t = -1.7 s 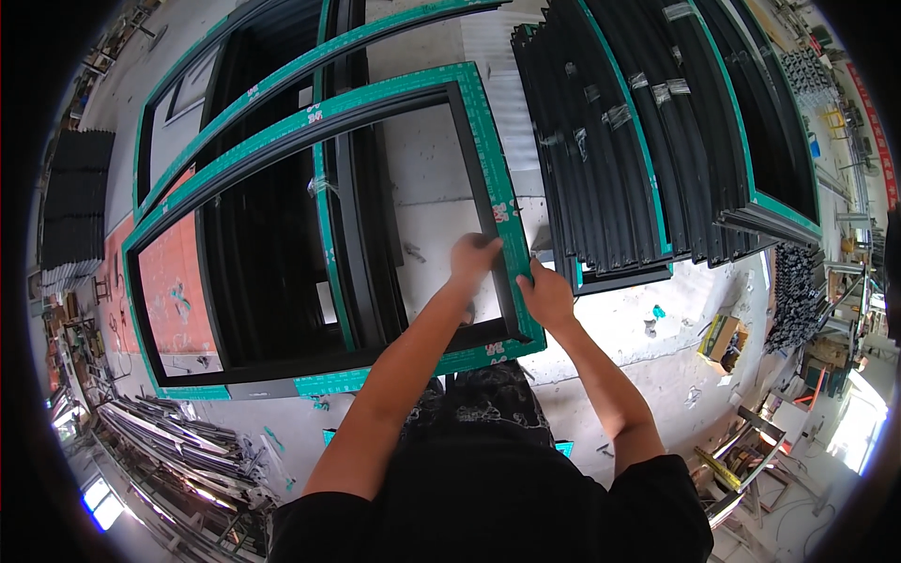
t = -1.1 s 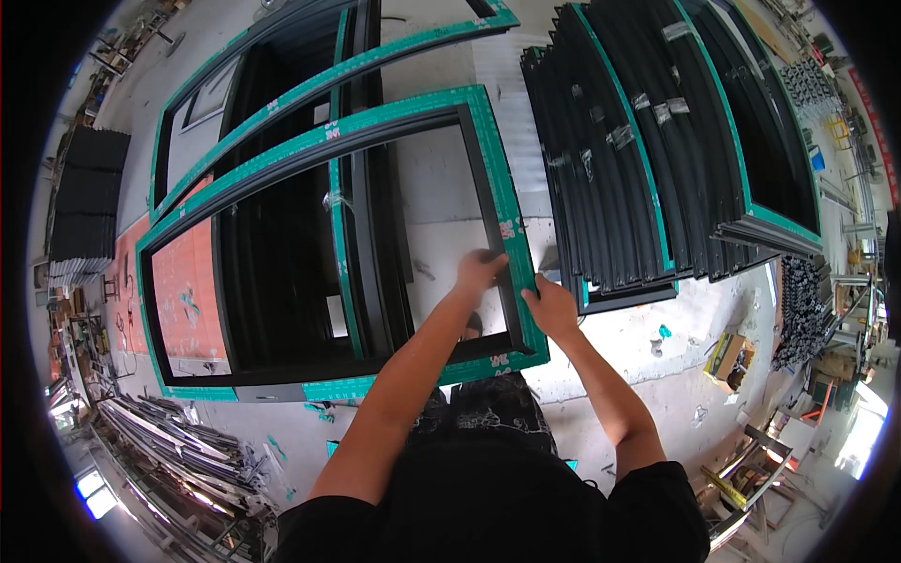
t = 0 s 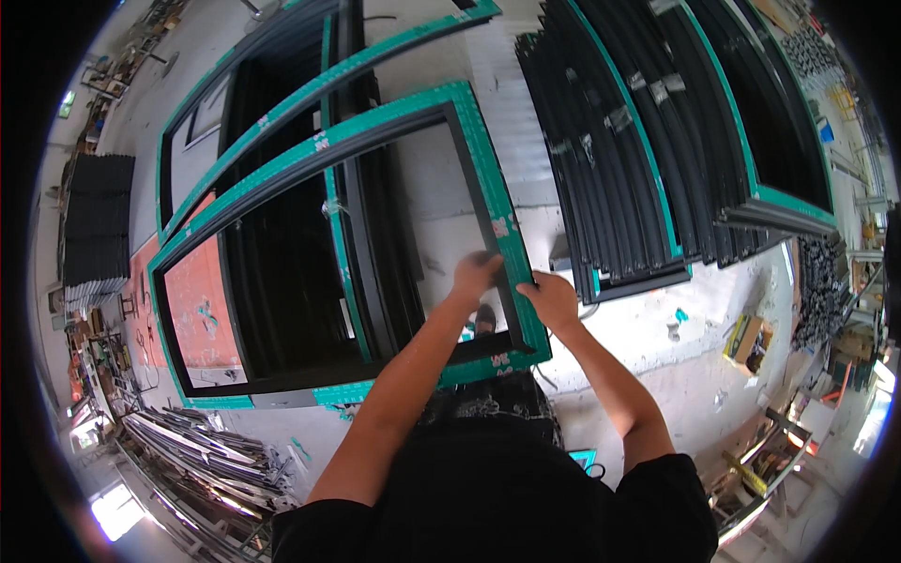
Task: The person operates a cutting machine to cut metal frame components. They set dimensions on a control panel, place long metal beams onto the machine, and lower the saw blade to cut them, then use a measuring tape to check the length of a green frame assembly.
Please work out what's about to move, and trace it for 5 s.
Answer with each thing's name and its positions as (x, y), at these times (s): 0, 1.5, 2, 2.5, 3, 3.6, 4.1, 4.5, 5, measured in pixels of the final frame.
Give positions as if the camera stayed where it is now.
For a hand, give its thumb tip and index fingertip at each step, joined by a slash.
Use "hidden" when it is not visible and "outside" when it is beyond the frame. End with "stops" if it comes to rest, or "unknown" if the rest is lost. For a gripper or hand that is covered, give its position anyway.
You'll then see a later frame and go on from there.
black metal strip: (486, 225) (445, 235) (344, 312) (316, 417) (319, 483) (264, 464) (219, 461) (182, 420) (156, 365)
left hand: (499, 256)/(494, 257) (453, 266)/(466, 266) (367, 357)/(376, 368) (341, 455)/(332, 445) (350, 506)/(339, 499) (285, 489)/(277, 485) (230, 482)/(221, 477) (182, 428)/(175, 420) (158, 372)/(157, 362)
right hand: (522, 287)/(532, 288) (523, 285)/(535, 281) (544, 277)/(553, 271) (341, 412)/(328, 401) (315, 484)/(308, 478) (266, 461)/(256, 455) (220, 453)/(213, 445) (190, 425)/(191, 414) (158, 372)/(163, 365)

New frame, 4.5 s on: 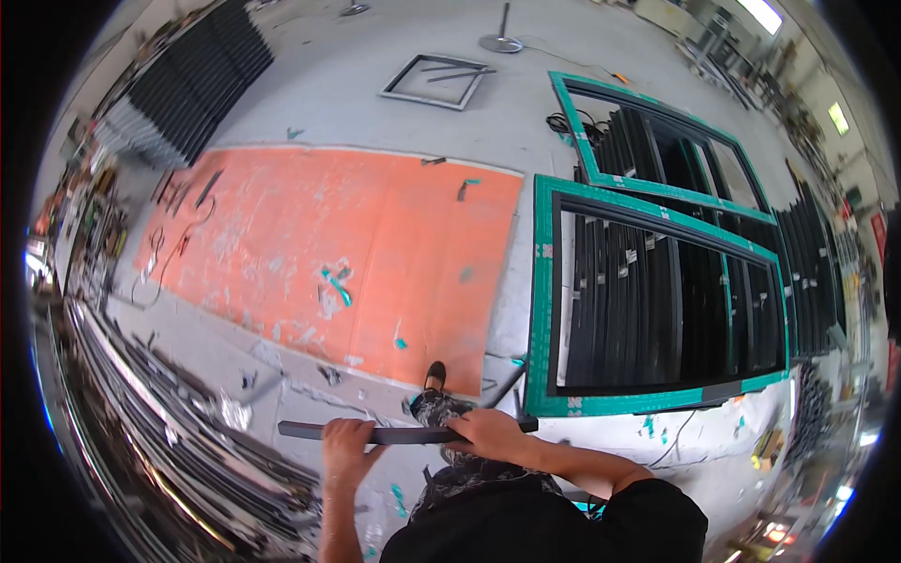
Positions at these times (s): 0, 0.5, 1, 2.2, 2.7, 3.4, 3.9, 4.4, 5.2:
black metal strip: (404, 435) (389, 308) (460, 207) (575, 142) (569, 144) (569, 140) (570, 140) (571, 139) (570, 149)
left hand: (383, 449)/(373, 428) (392, 323)/(390, 304) (433, 186)/(445, 175) (566, 128)/(571, 127) (563, 123)/(563, 124) (545, 122)/(568, 119) (561, 118)/(572, 119) (561, 122)/(572, 120) (542, 130)/(568, 128)
right hand: (451, 448)/(454, 428) (408, 323)/(424, 318) (470, 236)/(484, 239) (582, 162)/(588, 169) (573, 158)/(574, 165) (575, 161)/(576, 164) (579, 174)/(578, 183) (582, 172)/(583, 181) (576, 162)/(574, 182)

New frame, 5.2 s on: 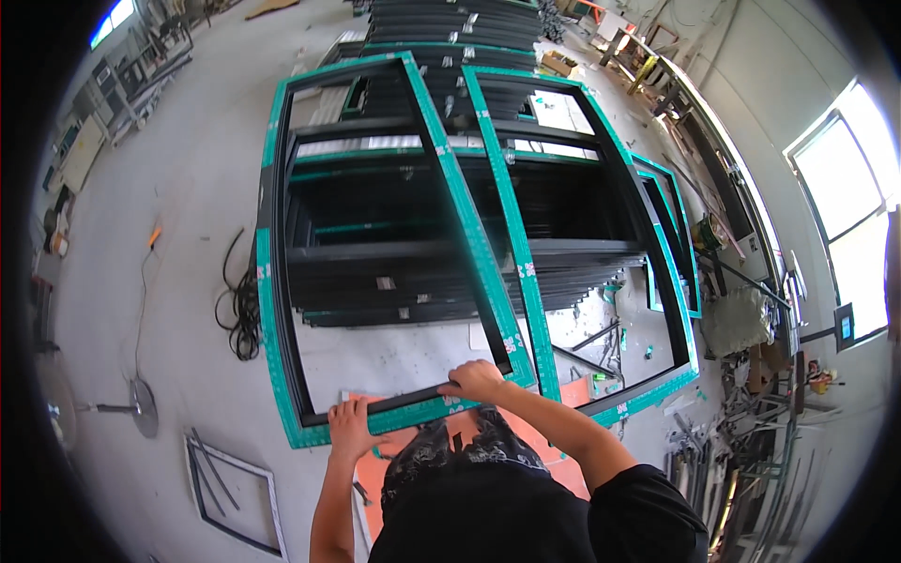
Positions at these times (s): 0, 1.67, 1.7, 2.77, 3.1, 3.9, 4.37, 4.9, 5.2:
black metal strip: (408, 398) (657, 472) (660, 469) (727, 348) (717, 326) (667, 316) stops
left hand: (389, 438)/(363, 401) (646, 469)/(645, 455) (649, 465)/(648, 450) (719, 349)/(713, 343) (709, 327)/(704, 323) (662, 318)/(659, 313) stops
right hand: (441, 393)/(460, 386) (653, 474)/(653, 473) (657, 469)/(657, 470) (734, 352)/(733, 351) (725, 329)/(724, 327) (676, 321)/(674, 316) (669, 325)/(668, 324) (671, 323)/(669, 322) (676, 321)/(675, 321)

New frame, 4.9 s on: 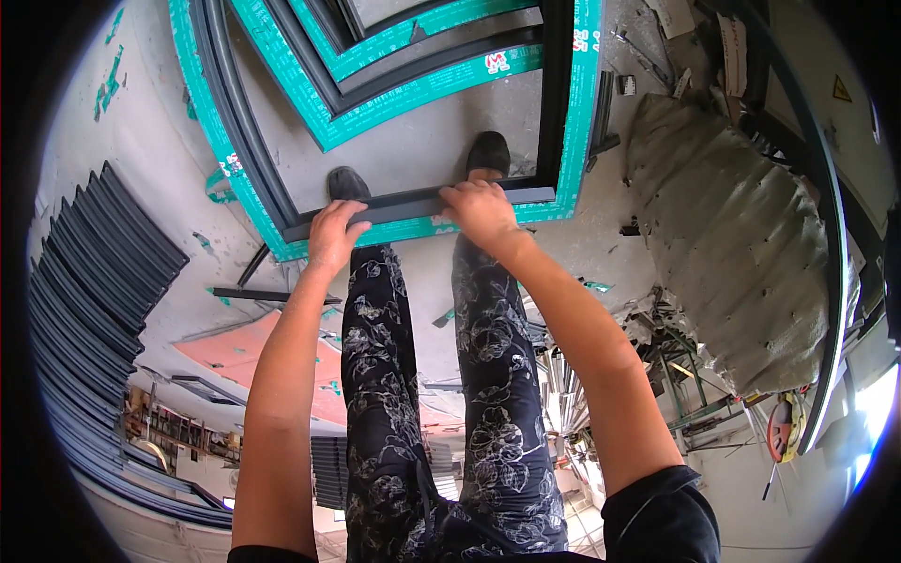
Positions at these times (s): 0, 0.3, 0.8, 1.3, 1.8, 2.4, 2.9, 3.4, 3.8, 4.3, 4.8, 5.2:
left hand: (366, 225)/(362, 207) (370, 225)/(366, 207) (368, 225)/(364, 208) (367, 225)/(364, 208) (366, 228)/(365, 208) (362, 226)/(361, 208) (361, 225)/(358, 208) (358, 222)/(357, 208) (360, 223)/(359, 209) (354, 228)/(352, 213) (377, 245)/(361, 205) (357, 232)/(363, 204)
right hand: (447, 210)/(447, 197) (475, 198)/(476, 192) (556, 183)/(584, 191) (561, 195)/(569, 194) (570, 197)/(579, 194) (465, 205)/(466, 189) (457, 206)/(459, 194) (463, 209)/(460, 191) (467, 207)/(470, 193) (457, 211)/(467, 197) (472, 211)/(472, 190) (465, 192)/(475, 185)

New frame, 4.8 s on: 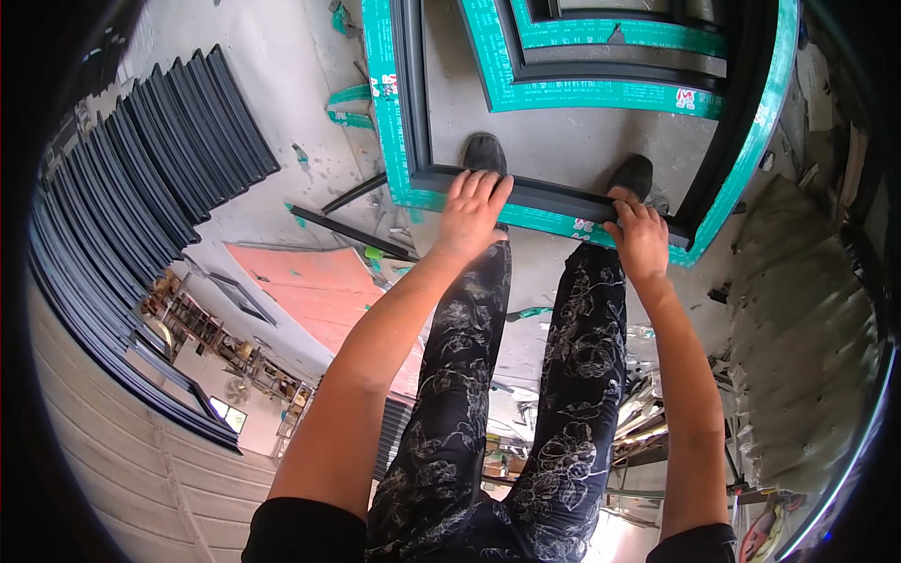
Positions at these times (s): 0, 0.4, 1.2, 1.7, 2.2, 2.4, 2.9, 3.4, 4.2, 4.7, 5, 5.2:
black metal strip: (555, 198) (555, 198) (552, 198) (447, 349) (381, 383) (340, 328) (354, 386) (394, 470) (231, 470) (137, 462) (110, 428) hidden
tape measure: hidden hidden hidden hidden hidden (779, 494) (779, 494) (810, 436) outside outside (140, 465) hidden
left hand: (509, 225)/(511, 180) (490, 205)/(509, 179) (531, 207)/(500, 197) (420, 389)/(433, 389) (370, 431)/(370, 408) (325, 381)/(331, 368) (345, 404)/(370, 411) (406, 493)/(411, 475) (287, 496)/(309, 480) (175, 496)/(171, 479) (128, 450)/(127, 439) unknown
right hand: (612, 228)/(619, 207) (611, 206)/(620, 203) (609, 309)/(616, 283) (578, 390)/(595, 370) (608, 408)/(618, 395) (627, 433)/(632, 415) (769, 442)/(773, 442) (804, 395)/(820, 387) (589, 560)/(566, 534) (226, 501)/(243, 503) (137, 343)/(156, 351) unknown

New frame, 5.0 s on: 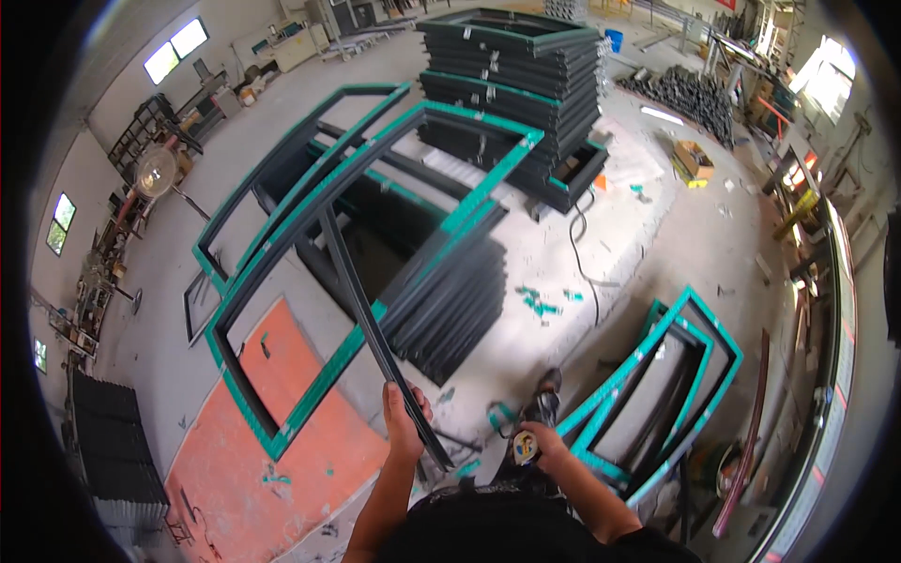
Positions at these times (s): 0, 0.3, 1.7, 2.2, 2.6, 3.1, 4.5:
black metal strip: (377, 342) (474, 239) (463, 133) (463, 134) (466, 137) (465, 132) (465, 116)
tape measure: (525, 448) (583, 350) (540, 128) (533, 130) (534, 137) hidden (544, 109)
left hand: (391, 382)/(411, 389) (470, 259)/(486, 274) (475, 150)/(480, 160) (475, 153)/(481, 163) (478, 153)/(480, 163) (481, 146)/(482, 160) (370, 211)/(360, 215)
right hand: (522, 422)/(516, 430) (576, 348)/(570, 346) (538, 137)/(538, 140) (529, 143)/(529, 147) (528, 152)/(529, 157) (521, 153)/(524, 162) (539, 122)/(541, 126)

